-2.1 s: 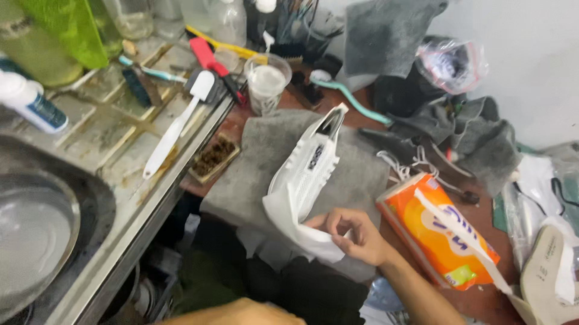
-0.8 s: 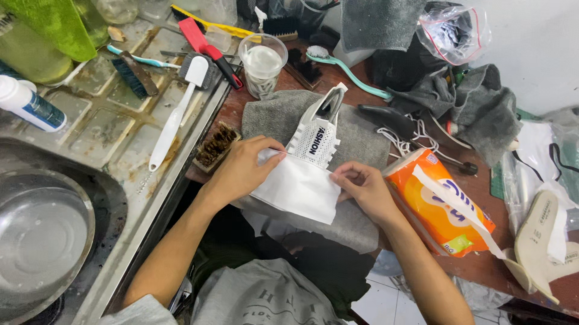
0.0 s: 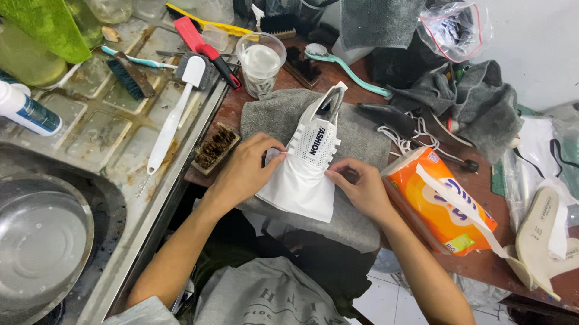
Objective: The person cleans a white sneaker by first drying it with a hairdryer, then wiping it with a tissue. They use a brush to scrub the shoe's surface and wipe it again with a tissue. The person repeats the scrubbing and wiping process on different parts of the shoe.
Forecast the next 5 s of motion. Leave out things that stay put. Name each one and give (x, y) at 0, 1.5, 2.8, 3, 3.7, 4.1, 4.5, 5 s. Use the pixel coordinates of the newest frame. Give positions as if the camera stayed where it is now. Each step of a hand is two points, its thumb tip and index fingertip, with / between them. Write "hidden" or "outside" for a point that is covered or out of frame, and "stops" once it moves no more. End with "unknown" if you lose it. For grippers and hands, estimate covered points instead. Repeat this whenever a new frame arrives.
white knit sneaker: (310, 150) (310, 150) (327, 157) (302, 156) (303, 164) (294, 173) (292, 178) (294, 179)
white tissue sheet: (297, 188) (265, 205) (342, 184) (341, 161) (341, 174) (344, 175) (345, 177) (347, 181)
wooden block brush with brown bristles: (215, 148) (265, 134) (420, 146) (423, 142) (345, 139) (345, 133) (348, 128) (360, 132)
left hand: (280, 157)/(285, 150) (215, 182)/(161, 135) (305, 92)/(302, 101) (270, 117)/(300, 122) (285, 173)/(299, 169) (269, 211)/(286, 204) (243, 223)/(281, 209) (247, 224)/(282, 209)
right hand: (326, 173)/(327, 170) (244, 167)/(243, 126) (416, 168)/(441, 143) (420, 165)/(446, 136) (346, 153)/(346, 127) (343, 155)/(339, 130) (348, 145)/(347, 111) (360, 143)/(355, 128)

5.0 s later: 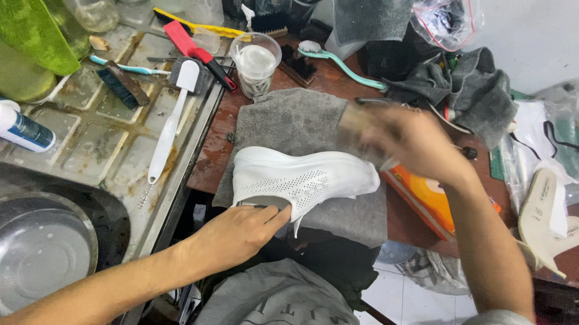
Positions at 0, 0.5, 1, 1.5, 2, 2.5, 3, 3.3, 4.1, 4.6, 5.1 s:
white knit sneaker: (299, 178) (313, 157) (297, 141) (296, 131) (296, 130) (303, 130) (301, 129) (301, 133) (312, 150) (313, 156) (309, 162)
white tissue sheet: (351, 176) (342, 169) (335, 164) (336, 158) (341, 150) (347, 138) (347, 135) (347, 137) (345, 152) (349, 150) (351, 154)
wooden block brush with brown bristles: (360, 126) (361, 123) (342, 154) (339, 147) (360, 120) (328, 165) (354, 158) (340, 159) (389, 111) (386, 108) (362, 95)
left hand: (255, 226)/(288, 209) (294, 151)/(294, 157) (294, 110)/(293, 117) (295, 94)/(300, 99) (294, 95)/(299, 98) (294, 91)/(300, 93) (291, 92)/(299, 94) (291, 95)/(298, 96) (301, 128)/(303, 131) (300, 172)/(307, 165) (295, 187)/(307, 177)
right hand: (364, 138)/(357, 122) (360, 144)/(367, 121) (352, 165)/(344, 147) (353, 159)/(347, 142) (361, 143)/(374, 112) (339, 174)/(331, 159) (350, 176)/(359, 152) (342, 176)/(351, 152) (383, 125)/(403, 103) (390, 119)/(392, 105) (367, 101)/(369, 77)

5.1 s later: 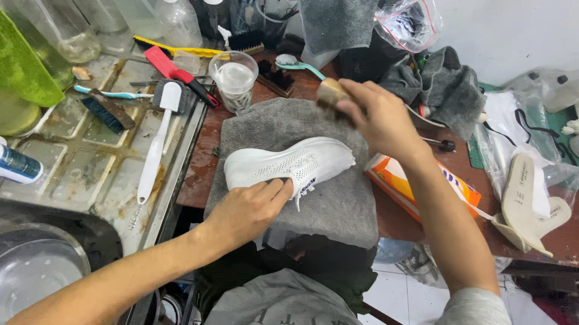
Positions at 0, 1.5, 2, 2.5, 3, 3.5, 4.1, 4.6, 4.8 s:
white knit sneaker: (289, 167) (295, 144) (290, 149) (285, 150) (268, 140) (269, 148) (274, 154) (294, 181) (295, 186)
white tissue sheet: (331, 156) (324, 111) (321, 118) (318, 117) (295, 100) (304, 112) (307, 120) (339, 174) (341, 177)
wooden block brush with brown bristles: (334, 99) (359, 116) (392, 93) (367, 88) (313, 152) (341, 124) (360, 97) (347, 140) (340, 146)
left hand: (279, 193)/(290, 182) (262, 157)/(270, 143) (252, 168)/(264, 155) (243, 170)/(254, 158) (230, 166)/(238, 151) (225, 169)/(233, 158) (227, 181)/(238, 169) (280, 220)/(293, 213) (275, 221)/(290, 219)
right hand: (339, 105)/(339, 83) (348, 128)/(375, 104) (399, 98)/(410, 70) (366, 101)/(373, 85) (308, 165)/(325, 147) (333, 130)/(331, 107) (365, 118)/(375, 78) (347, 143)/(345, 123) (343, 151)/(337, 133)

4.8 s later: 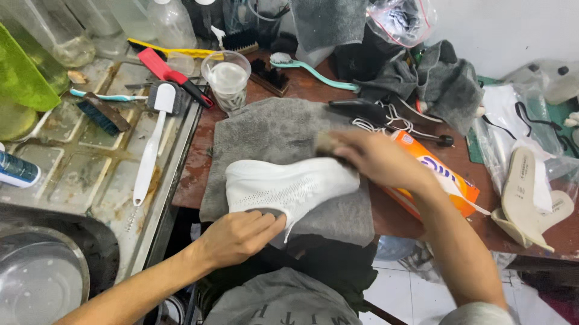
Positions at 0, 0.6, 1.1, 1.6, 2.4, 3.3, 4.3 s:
white knit sneaker: (288, 187) (287, 185) (283, 182) (293, 158) (280, 138) (278, 144) (283, 152)
white tissue sheet: (333, 177) (333, 174) (325, 182) (320, 164) (326, 140) (321, 109) (322, 120)
wooden block brush with brown bristles: (332, 146) (356, 151) (315, 151) (337, 145) (306, 166) (357, 129) (408, 110)
left hand: (267, 222)/(282, 219) (260, 219)/(281, 216) (267, 211)/(287, 203) (284, 145)/(290, 142) (274, 108)/(282, 109) (239, 134)/(250, 124) (238, 161)/(243, 153)
right hand: (335, 151)/(329, 133) (362, 160)/(359, 144) (318, 163)/(313, 140) (335, 162)/(341, 131) (315, 174)/(301, 156) (364, 128)/(362, 116) (396, 117)/(433, 97)

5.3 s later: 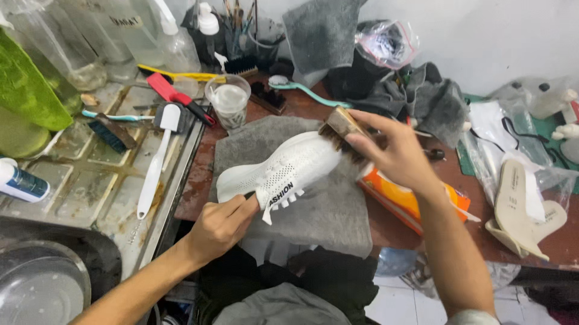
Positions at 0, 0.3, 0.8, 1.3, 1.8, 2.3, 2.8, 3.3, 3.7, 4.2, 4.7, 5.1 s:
white knit sneaker: (282, 172) (283, 190) (260, 164) (266, 176) (260, 176) (261, 178) (266, 172) (280, 176) (281, 188) (296, 159) stops
white tissue sheet: (317, 153) (325, 171) (297, 138) (303, 132) (292, 125) (293, 126) (306, 138) (316, 186) (280, 220) (292, 200) stops
wooden block brush with brown bristles: (346, 132) (353, 132) (342, 119) (350, 125) (379, 109) (343, 131) (351, 142) (350, 191) (350, 183) stops
white tissue sheet: (458, 208) (458, 208) (458, 208) (458, 208) (458, 208) (458, 208) (458, 208) (458, 208) (458, 208) (489, 221) (355, 269) (326, 238)
left hand: (252, 200)/(267, 194) (255, 225)/(267, 219) (211, 178)/(222, 169) (218, 171)/(222, 174) (219, 174)/(217, 178) (224, 178)/(221, 183) (226, 165)/(235, 156) (253, 140)/(248, 149) (315, 146)/(282, 140) (332, 123)/(338, 106) (342, 251)/(337, 234) (322, 196)/(302, 201)
right hand: (346, 139)/(345, 110) (360, 123)/(351, 120) (352, 121)/(348, 110) (352, 144)/(355, 120) (394, 125)/(389, 116) (353, 141)/(357, 124) (350, 153)/(359, 141) (338, 204)/(357, 178) (349, 206)/(364, 181) (541, 184)/(540, 189) (385, 225)/(373, 213) (344, 250)/(337, 221)

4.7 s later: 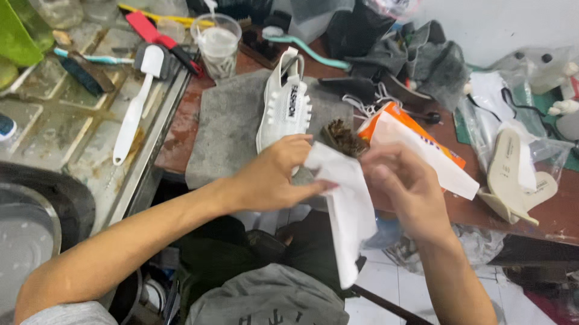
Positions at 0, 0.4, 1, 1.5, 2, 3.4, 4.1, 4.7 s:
white knit sneaker: (284, 113) (284, 113) (284, 113) (284, 113) (284, 113) (276, 89) (280, 91) (280, 72)
white tissue sheet: (344, 203) (315, 179) (337, 170) (312, 153) (297, 142) (276, 107) (276, 105) (249, 130)
left hand: (331, 187)/(326, 172) (312, 131)/(291, 141) (283, 155)/(295, 159) (281, 161)/(293, 135) (272, 140)/(280, 134) (269, 107)/(272, 98) (271, 104)/(275, 98) (275, 126)/(278, 127)
right hand: (378, 165)/(366, 155) (333, 194)/(328, 168) (354, 183)/(363, 172) (334, 159)/(333, 150) (315, 145)/(318, 123) (287, 66)/(286, 54) (289, 71)/(290, 49) (292, 117)/(285, 96)

